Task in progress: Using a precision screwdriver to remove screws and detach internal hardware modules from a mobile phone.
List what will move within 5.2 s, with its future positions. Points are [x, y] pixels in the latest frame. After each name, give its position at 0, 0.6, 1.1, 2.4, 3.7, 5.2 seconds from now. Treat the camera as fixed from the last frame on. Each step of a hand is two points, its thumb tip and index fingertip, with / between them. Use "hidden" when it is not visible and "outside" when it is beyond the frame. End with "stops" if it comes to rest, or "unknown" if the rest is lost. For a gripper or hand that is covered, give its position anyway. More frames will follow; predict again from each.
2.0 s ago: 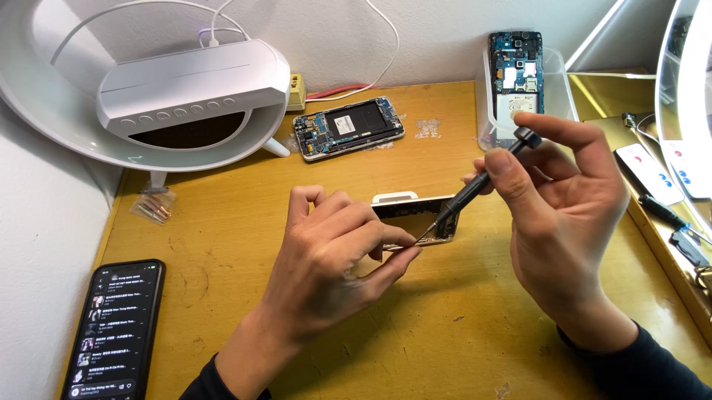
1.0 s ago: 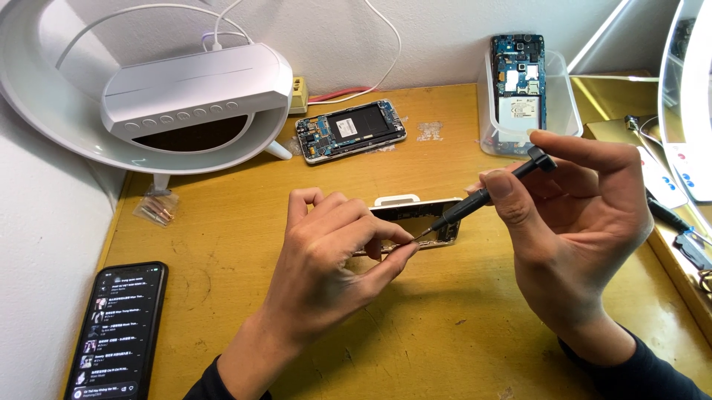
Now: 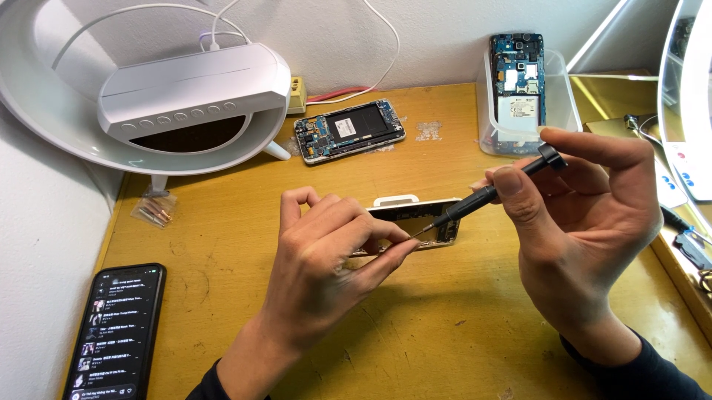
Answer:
black precision screwdriver: [488, 193] [491, 192] [488, 192] [489, 191] [476, 194] [392, 211]
left hand: [418, 239]/[399, 242] [420, 239]/[399, 242] [419, 240]/[401, 242] [420, 245]/[400, 246] [402, 257]/[396, 207] [340, 235]/[349, 220]
right hand: [501, 170]/[555, 141] [506, 166]/[563, 139] [502, 165]/[554, 138] [503, 164]/[556, 137] [483, 172]/[534, 142] [389, 204]/[415, 167]

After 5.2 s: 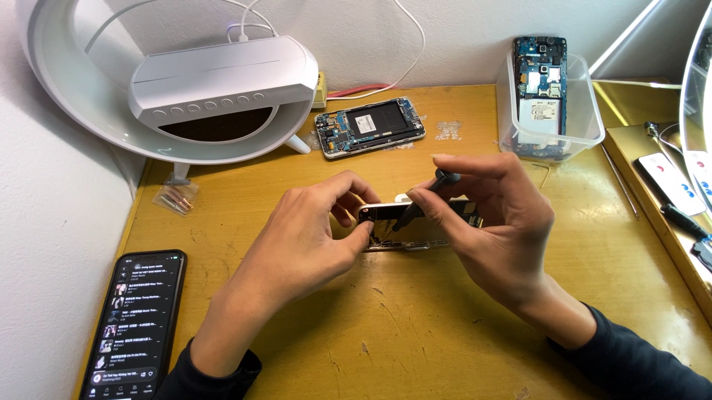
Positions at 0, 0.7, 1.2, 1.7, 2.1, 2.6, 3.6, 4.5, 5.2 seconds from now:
black precision screwdriver: [418, 206] [419, 203] [440, 189] [449, 185] [448, 186] [449, 188] [448, 192] [450, 196] [429, 209]
left hand: [364, 228]/[372, 214] [365, 228]/[374, 215] [375, 256]/[386, 202] [396, 248]/[381, 238] [399, 247]/[382, 239] [390, 245]/[384, 243] [392, 250]/[384, 246] stops
right hand: [415, 199]/[443, 163] [415, 194]/[446, 160] [444, 169]/[480, 140] [462, 160]/[493, 133] [461, 162]/[496, 136] [460, 164]/[496, 136] [458, 170]/[495, 143] [456, 174]/[496, 147] [434, 210]/[464, 164]

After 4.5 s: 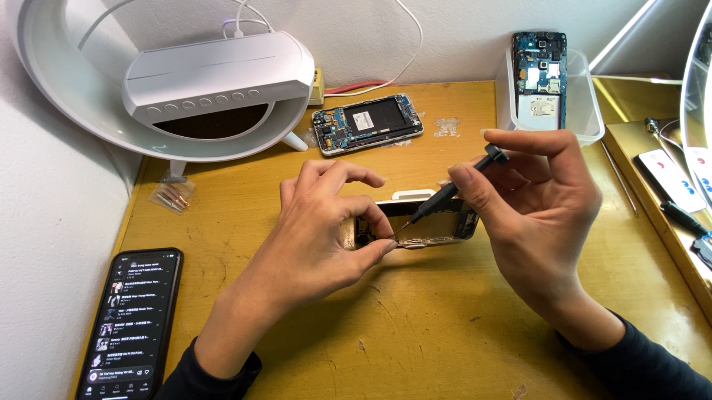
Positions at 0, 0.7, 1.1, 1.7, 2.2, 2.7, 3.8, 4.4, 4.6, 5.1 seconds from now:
black precision screwdriver: [447, 193] [426, 207] [420, 207] [408, 212] [397, 210] [367, 211] [374, 209] [484, 148] [482, 144] [479, 139]
opened phone chassis with gold rim: [416, 224] [415, 225] [413, 225] [413, 224] [413, 224] [411, 224] [413, 223] [419, 221] [413, 231] [408, 209]
left hand: [394, 253]/[381, 247] [389, 250]/[381, 244] [365, 205]/[368, 183] [366, 202]/[367, 188] [365, 223]/[370, 199] [354, 220]/[363, 191] [354, 215]/[359, 188] [360, 211]/[349, 187] [350, 218]/[341, 192] [346, 207]/[337, 187]
right hand: [454, 172]/[494, 144] [431, 208]/[461, 161] [418, 208]/[446, 166] [409, 213]/[432, 174] [394, 206]/[410, 168] [369, 192]/[351, 168] [371, 192]/[367, 164] [519, 85]/[529, 42] [499, 134]/[473, 118] [461, 199]/[444, 174]

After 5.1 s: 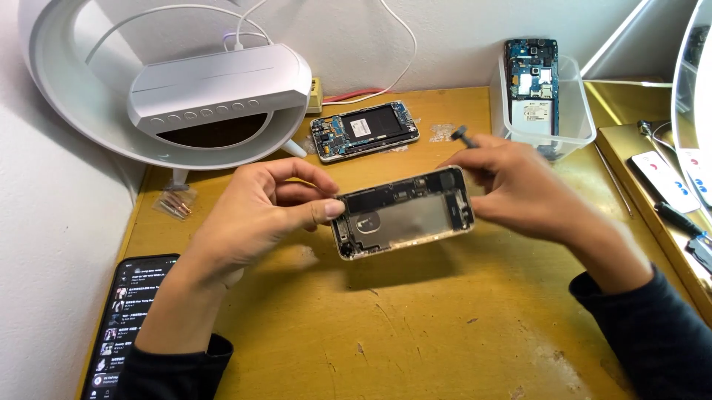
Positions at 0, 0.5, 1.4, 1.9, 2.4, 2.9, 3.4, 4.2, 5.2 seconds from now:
black precision screwdriver: [472, 144] [452, 165] [406, 216] [403, 221] [398, 226] stops
opened phone chassis with gold rim: [403, 213] [411, 235] [408, 243] stops
left hand: [342, 213]/[333, 193] [364, 221]/[368, 206] [359, 222]/[364, 219] [356, 221]/[367, 220] [361, 224]/[368, 226] stops
right hand: [456, 204]/[439, 179] [482, 167]/[481, 134] [379, 243]/[367, 207] [386, 245]/[392, 175] [374, 245]/[394, 181] [372, 245]/[391, 183] [379, 238]/[398, 180] [374, 247]/[390, 190] [375, 240]/[393, 186]

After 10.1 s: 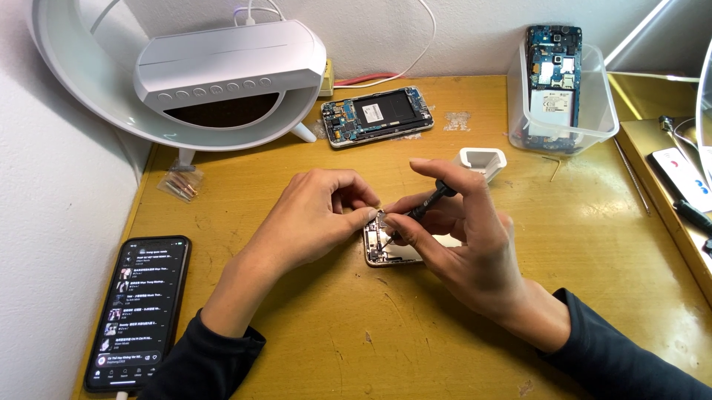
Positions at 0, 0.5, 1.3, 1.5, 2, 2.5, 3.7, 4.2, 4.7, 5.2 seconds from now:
black precision screwdriver: [416, 213] [429, 198] [425, 231] [424, 233] [419, 241] [418, 248] [407, 238] [408, 222] [406, 221] [421, 202]
left hand: [368, 213]/[375, 213] [368, 214]/[375, 211] [372, 214]/[376, 210] [371, 213]/[375, 210] [370, 212]/[375, 210] [371, 212]/[374, 209] [371, 213]/[375, 210] [365, 213]/[374, 210] [363, 211]/[373, 209] [386, 229]/[383, 228]
right hand: [393, 225]/[419, 171] [408, 204]/[434, 144] [387, 267]/[387, 250] [391, 271]/[389, 255] [397, 271]/[381, 258] [394, 271]/[388, 260] [405, 252]/[385, 249] [395, 259]/[393, 246] [394, 252]/[395, 240] [403, 228]/[404, 219]

